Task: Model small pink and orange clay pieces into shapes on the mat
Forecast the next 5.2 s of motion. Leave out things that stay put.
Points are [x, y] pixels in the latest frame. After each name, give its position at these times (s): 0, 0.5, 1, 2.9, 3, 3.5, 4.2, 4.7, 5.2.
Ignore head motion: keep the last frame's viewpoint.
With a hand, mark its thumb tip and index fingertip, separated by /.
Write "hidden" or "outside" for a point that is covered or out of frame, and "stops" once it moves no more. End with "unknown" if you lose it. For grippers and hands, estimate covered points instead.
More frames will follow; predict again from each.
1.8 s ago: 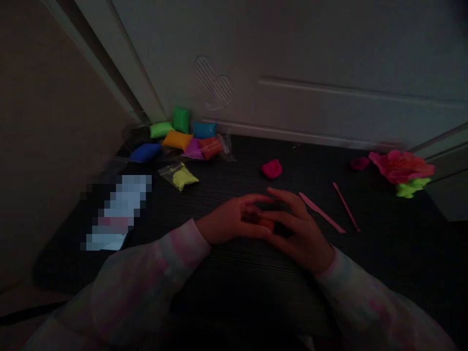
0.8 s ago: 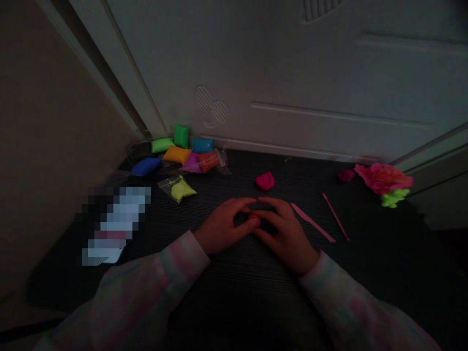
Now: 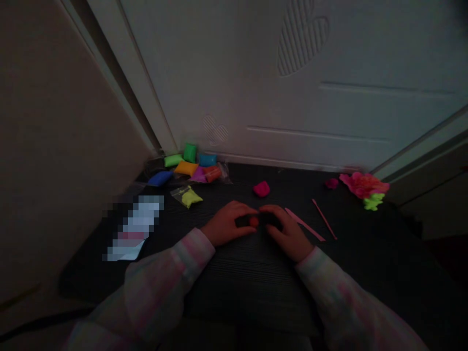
small orange clay ball: [254, 221] [237, 203] stops
light green clay packet: [173, 160] [173, 160] [173, 160] hidden hidden [169, 151] [273, 234] [215, 167] [214, 189]
left hand: [256, 232]/[260, 216] [238, 208]/[240, 198] [231, 204]/[232, 190] [184, 161]/[184, 157] unknown
right hand: [269, 226]/[259, 211] [267, 212]/[260, 202] [269, 210]/[260, 204] stops

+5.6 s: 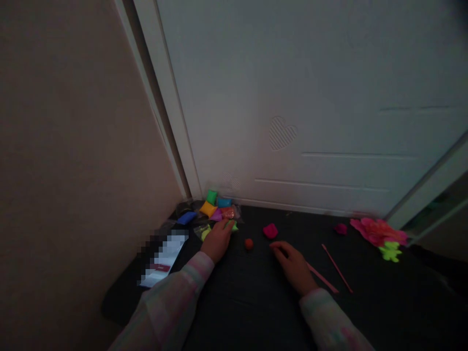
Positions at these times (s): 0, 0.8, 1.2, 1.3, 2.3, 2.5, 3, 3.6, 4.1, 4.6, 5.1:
purple clay packet: [217, 214] [217, 214] [217, 214] [217, 214] [213, 206] [212, 205] [206, 204] [209, 204] [211, 201] [255, 227] [252, 236]
left hand: [230, 234]/[235, 224] [225, 231]/[227, 221] [217, 226]/[211, 220] [217, 226]/[211, 219] [221, 218]/[221, 213] [212, 212]/[214, 205] [206, 212]/[208, 199] [210, 211]/[211, 204] [215, 195]/[222, 203] [264, 235]/[255, 218] [265, 245]/[253, 232]

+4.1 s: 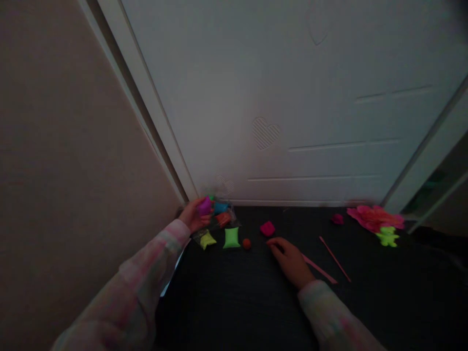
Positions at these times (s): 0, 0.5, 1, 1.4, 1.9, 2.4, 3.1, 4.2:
purple clay packet: [205, 206] [234, 226] [235, 235] [237, 270] [234, 309] [230, 310] [229, 304] [224, 304]
left hand: [209, 200]/[217, 206] [243, 232]/[239, 217] [249, 242]/[240, 231] [251, 283]/[251, 262] [261, 319]/[267, 308] [257, 318]/[265, 314] [259, 313]/[264, 314] [260, 306]/[268, 311]

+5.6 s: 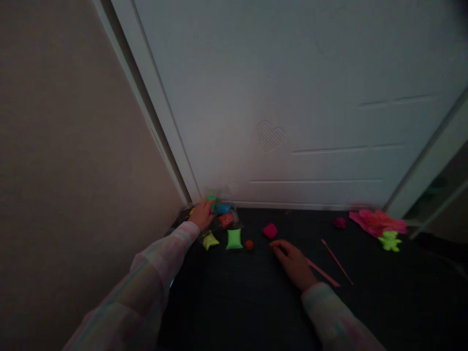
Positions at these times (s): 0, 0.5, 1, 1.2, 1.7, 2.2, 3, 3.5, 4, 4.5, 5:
small orange clay ball: [249, 245] [249, 245] [266, 250] [268, 256] [268, 256] [270, 259] stops
left hand: [212, 214]/[215, 202] [249, 245]/[246, 231] [268, 250]/[267, 245] [268, 254]/[266, 244] [269, 254]/[270, 254] [270, 257]/[272, 260] [272, 264]/[273, 266] [265, 254]/[274, 259] [264, 251]/[270, 256] [268, 255]/[269, 255] [271, 259]/[274, 262]
right hand: [275, 248]/[269, 246] [275, 248]/[269, 247] [270, 259]/[267, 238] [269, 260]/[266, 246] stops

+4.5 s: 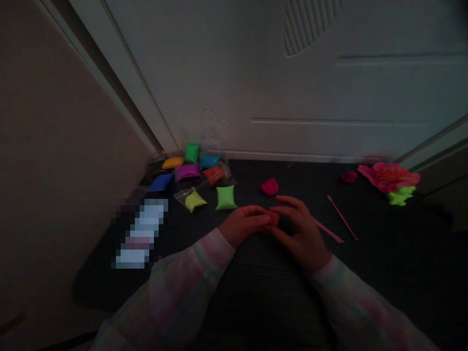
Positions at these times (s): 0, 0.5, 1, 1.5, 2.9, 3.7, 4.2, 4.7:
left hand: [273, 220]/[271, 217] [275, 224]/[276, 224] [274, 223]/[276, 224] [274, 223]/[276, 224] [275, 224]/[275, 221] [266, 206]/[266, 209] [264, 208]/[267, 206] [269, 218]/[269, 204]

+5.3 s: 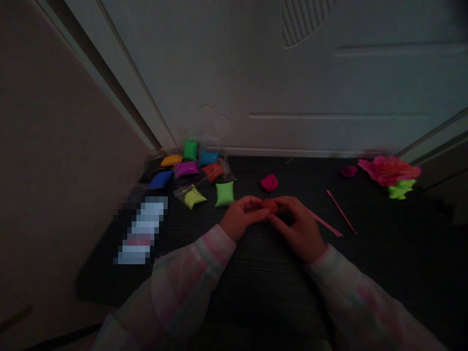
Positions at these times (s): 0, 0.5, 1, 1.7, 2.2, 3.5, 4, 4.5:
small orange clay ball: [270, 207] [268, 210] [269, 210] [269, 213] [270, 206] [270, 217] stops
left hand: [270, 211]/[263, 205] [269, 208]/[261, 203] [270, 209]/[263, 203] [272, 213]/[264, 204] [266, 209]/[268, 201] [275, 223]/[277, 219] stops
right hand: [269, 217]/[271, 202] [267, 219]/[266, 208] [266, 219]/[265, 210] [265, 221]/[266, 209] [269, 217]/[265, 201] [267, 224]/[263, 213] stops

